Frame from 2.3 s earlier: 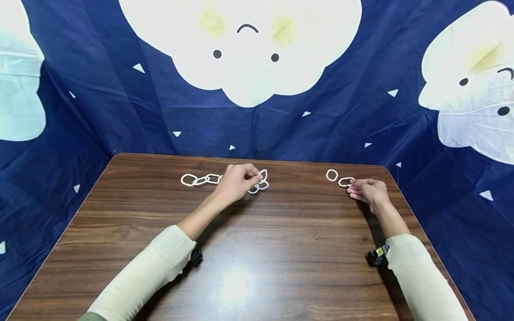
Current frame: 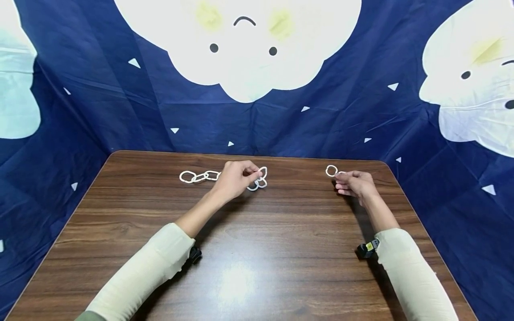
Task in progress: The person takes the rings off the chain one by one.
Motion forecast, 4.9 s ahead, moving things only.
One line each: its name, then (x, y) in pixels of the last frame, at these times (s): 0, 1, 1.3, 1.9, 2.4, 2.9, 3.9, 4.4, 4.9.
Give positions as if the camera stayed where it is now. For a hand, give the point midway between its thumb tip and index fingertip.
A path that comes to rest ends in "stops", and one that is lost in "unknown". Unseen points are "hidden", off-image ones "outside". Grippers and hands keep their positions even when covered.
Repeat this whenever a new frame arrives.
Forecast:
right hand: (331, 176) (303, 173) (291, 171) (271, 173) (264, 174) (258, 174) (263, 170) stops

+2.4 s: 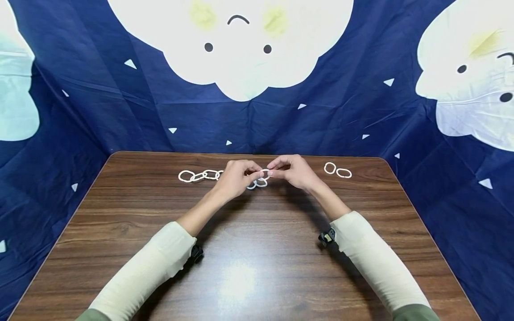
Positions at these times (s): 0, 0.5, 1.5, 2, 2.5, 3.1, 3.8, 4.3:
left hand: (256, 174) (258, 174) (248, 176) (249, 179) (249, 182) (248, 179) (254, 179) (254, 180)

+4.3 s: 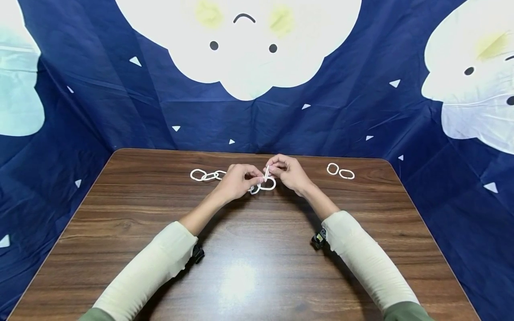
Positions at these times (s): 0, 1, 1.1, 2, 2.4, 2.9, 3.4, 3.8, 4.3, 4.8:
white plastic ring: (267, 174) (282, 174) (284, 175) (300, 188) (310, 189) (321, 189) (335, 187) (343, 186) (348, 185) (350, 185)
right hand: (261, 168) (278, 170) (280, 172) (300, 186) (310, 188) (322, 188) (337, 187) (345, 187) (349, 186) (351, 185)

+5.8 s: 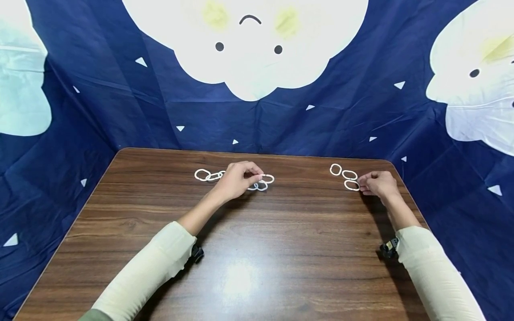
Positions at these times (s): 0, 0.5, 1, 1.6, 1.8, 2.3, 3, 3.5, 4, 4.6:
right hand: (355, 182) (343, 176) (328, 176) (312, 177) (308, 178) (295, 179) (278, 181) (270, 181) (267, 180) (266, 180)

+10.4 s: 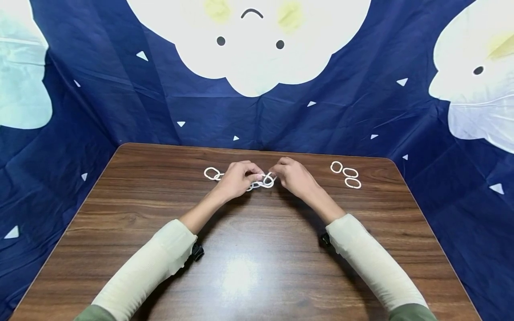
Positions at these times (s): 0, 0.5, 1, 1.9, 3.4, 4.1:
white plastic ring: (270, 178) (275, 178) (282, 180) (297, 183) (326, 182) (336, 184)
right hand: (268, 173) (271, 173) (279, 178) (295, 182) (324, 182) (336, 184)

